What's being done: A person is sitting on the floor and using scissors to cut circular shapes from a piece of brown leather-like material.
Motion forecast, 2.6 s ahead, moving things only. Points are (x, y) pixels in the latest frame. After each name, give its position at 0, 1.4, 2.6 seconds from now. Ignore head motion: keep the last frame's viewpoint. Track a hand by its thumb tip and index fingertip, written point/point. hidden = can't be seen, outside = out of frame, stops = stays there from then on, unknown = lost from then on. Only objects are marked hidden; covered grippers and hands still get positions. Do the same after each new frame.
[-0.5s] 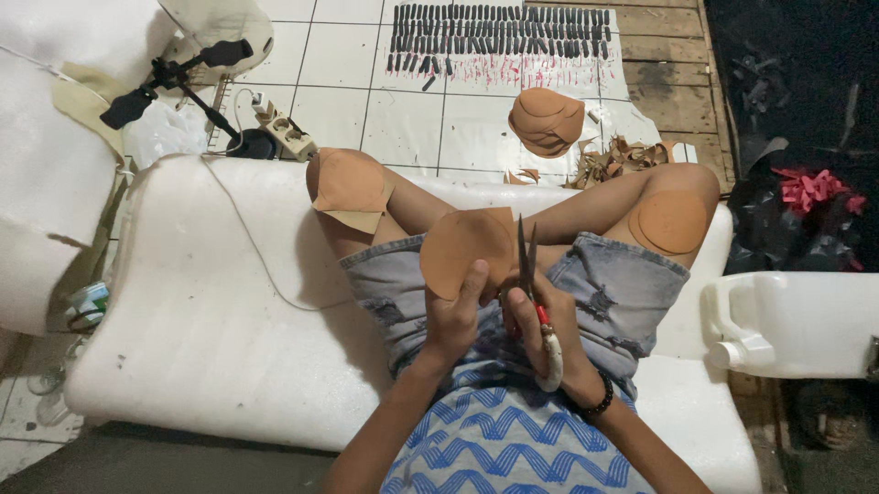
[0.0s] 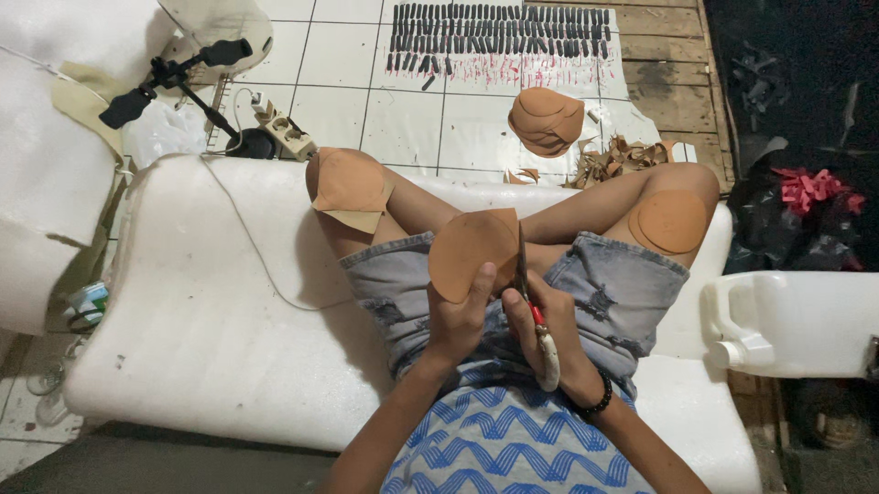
left hand: (485, 260)/(488, 265) (482, 270)/(475, 243) (486, 273)/(478, 248)

